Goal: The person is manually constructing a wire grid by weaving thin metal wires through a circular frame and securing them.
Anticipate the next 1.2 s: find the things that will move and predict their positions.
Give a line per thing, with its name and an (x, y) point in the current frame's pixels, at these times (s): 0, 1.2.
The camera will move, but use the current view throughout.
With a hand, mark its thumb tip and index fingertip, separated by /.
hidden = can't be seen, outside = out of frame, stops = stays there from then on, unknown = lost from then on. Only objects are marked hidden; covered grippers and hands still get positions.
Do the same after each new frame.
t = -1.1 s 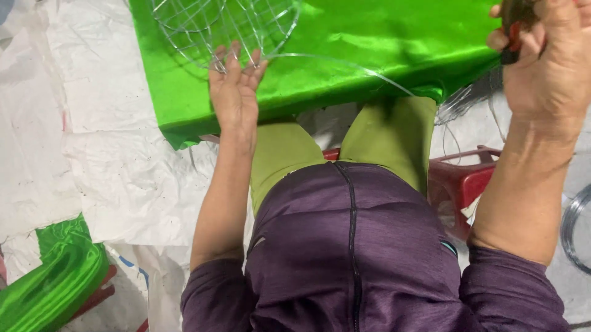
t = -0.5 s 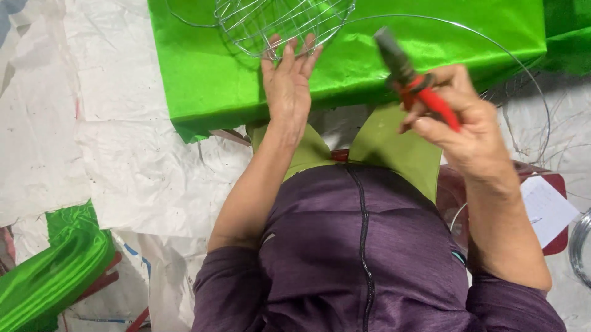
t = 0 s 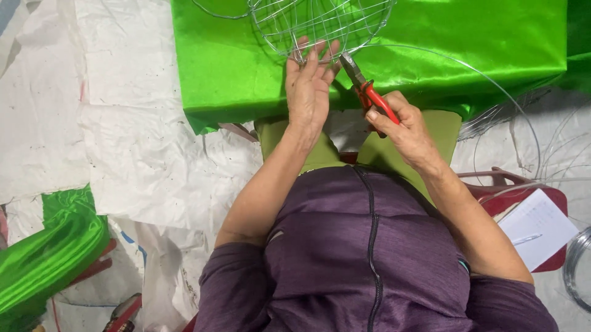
red-handled pliers: (368, 91) (363, 105)
left hand: (314, 55)/(304, 37) (302, 51)/(290, 30)
right hand: (370, 116)/(369, 114) (364, 129)/(364, 130)

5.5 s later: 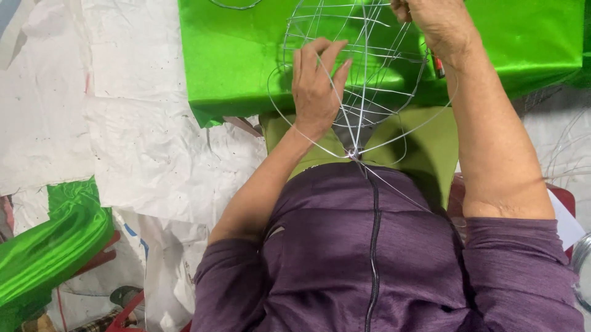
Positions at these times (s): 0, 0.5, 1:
round wire grid frame: (356, 65) (349, 73) (348, 74)
left hand: (347, 60)/(343, 40) (347, 47)/(341, 29) (343, 47)/(340, 26)
right hand: outside/(390, 6) outside/(383, 17) outside/(383, 13)

